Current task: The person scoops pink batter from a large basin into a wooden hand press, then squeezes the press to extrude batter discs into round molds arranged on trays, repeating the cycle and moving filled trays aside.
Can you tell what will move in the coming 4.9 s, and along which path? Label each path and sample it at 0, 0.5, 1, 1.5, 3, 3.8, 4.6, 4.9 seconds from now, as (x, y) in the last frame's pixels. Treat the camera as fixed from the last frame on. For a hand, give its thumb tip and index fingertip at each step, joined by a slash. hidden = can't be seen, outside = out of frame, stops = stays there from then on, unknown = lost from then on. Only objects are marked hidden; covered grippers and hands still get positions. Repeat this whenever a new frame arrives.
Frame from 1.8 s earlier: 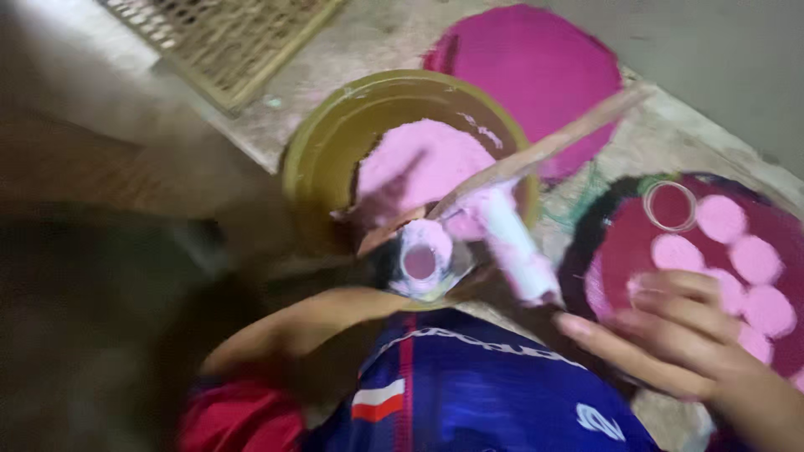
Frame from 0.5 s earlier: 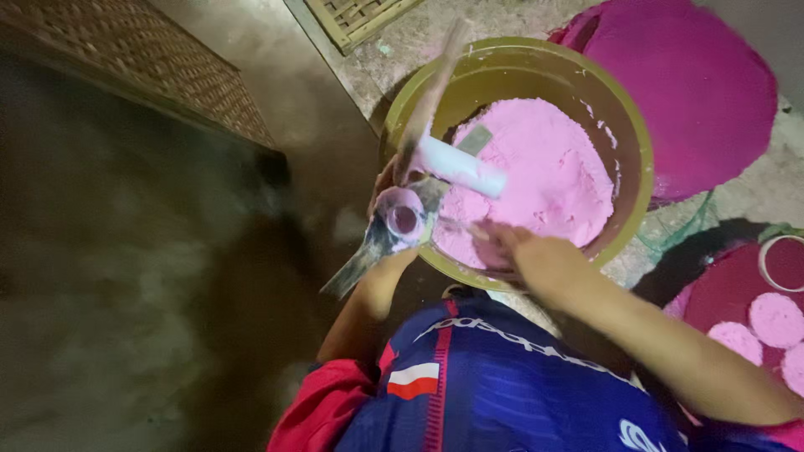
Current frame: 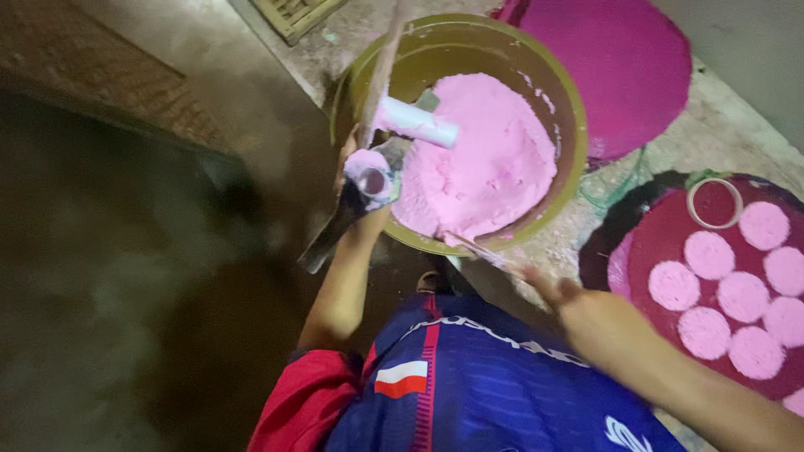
wooden hand press: (374, 157) (411, 174) (503, 201) (517, 202) (468, 166) (520, 157) (351, 152) (303, 188)
flat wooden spatula: (490, 257) (652, 241) (581, 302) (557, 261) (654, 270) (682, 318) (538, 239) (536, 237)
left hand: (405, 162)/(378, 123) (421, 176)/(395, 137) (488, 197)/(489, 160) (506, 199)/(511, 168) (478, 213)/(475, 195) (532, 211)/(532, 190) (382, 186)/(376, 181) (336, 218)/(328, 199)
right hand: (563, 316)/(532, 267) (726, 298)/(736, 269) (662, 409)/(655, 375) (552, 315)/(581, 305) (756, 275)/(746, 276) (778, 390)/(798, 387) (597, 254)/(601, 255) (551, 259)/(546, 221)

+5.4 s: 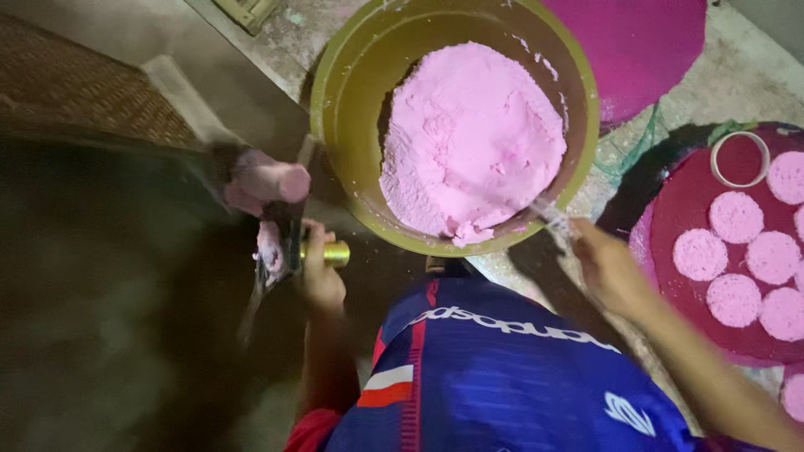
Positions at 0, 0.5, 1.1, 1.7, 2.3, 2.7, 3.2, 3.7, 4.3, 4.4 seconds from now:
wooden hand press: (266, 213) (310, 176) (321, 148) (400, 122) (434, 137) (448, 146) (434, 128) (433, 129) (410, 110) (379, 90)
flat wooden spatula: (534, 210) (498, 240) (507, 203) (518, 156) (501, 150) (484, 163) (492, 160) (486, 152) (478, 141) (488, 112)
left hand: (320, 234)/(310, 224) (356, 187)/(361, 185) (357, 160)/(353, 157) (415, 132)/(390, 85) (441, 166)/(436, 133) (453, 164)/(457, 117) (433, 145)/(422, 89) (443, 139)/(454, 96) (412, 116)/(396, 68) (407, 107)/(384, 56)
right hand: (570, 251)/(567, 226) (524, 246)/(502, 241) (434, 172)/(437, 169) (575, 168)/(541, 158) (555, 176)/(544, 154) (511, 186)/(502, 167) (533, 179)/(524, 157) (479, 165)/(477, 148) (531, 166)/(522, 141) (542, 150)/(527, 119)

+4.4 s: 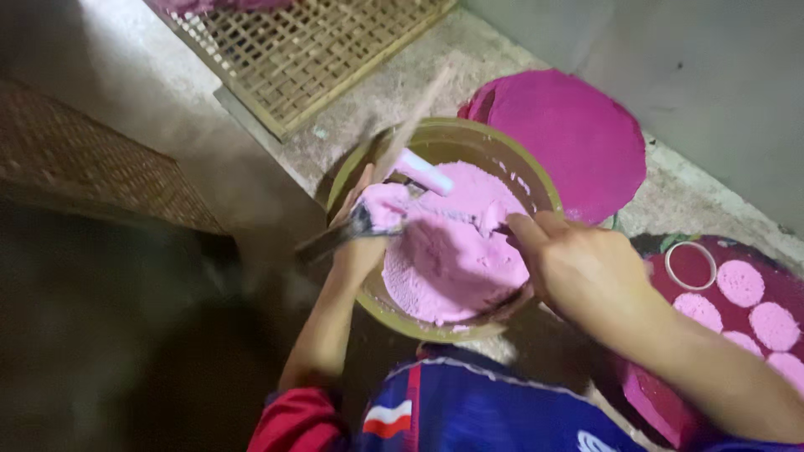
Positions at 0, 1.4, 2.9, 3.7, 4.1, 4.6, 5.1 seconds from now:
wooden hand press: (383, 195) (306, 132) outside outside outside (717, 366) (682, 311)
flat wooden spatula: (471, 220) (418, 259) (407, 285) stops
dark red round mesh tray: (716, 333) (716, 333) (683, 335) (729, 350) (729, 347) (752, 350) (752, 350)
left hand: (405, 209)/(389, 170) (352, 189)/(317, 154) (631, 246)/(612, 220) (619, 357)/(626, 293) (624, 345)/(643, 285) (667, 245)/(739, 248) (609, 211)/(618, 222)
right hand: (516, 251)/(503, 226) (440, 264)/(423, 262) outside outside/(769, 447) outside/(767, 451) (781, 419)/(689, 424) (729, 346)/(699, 387)

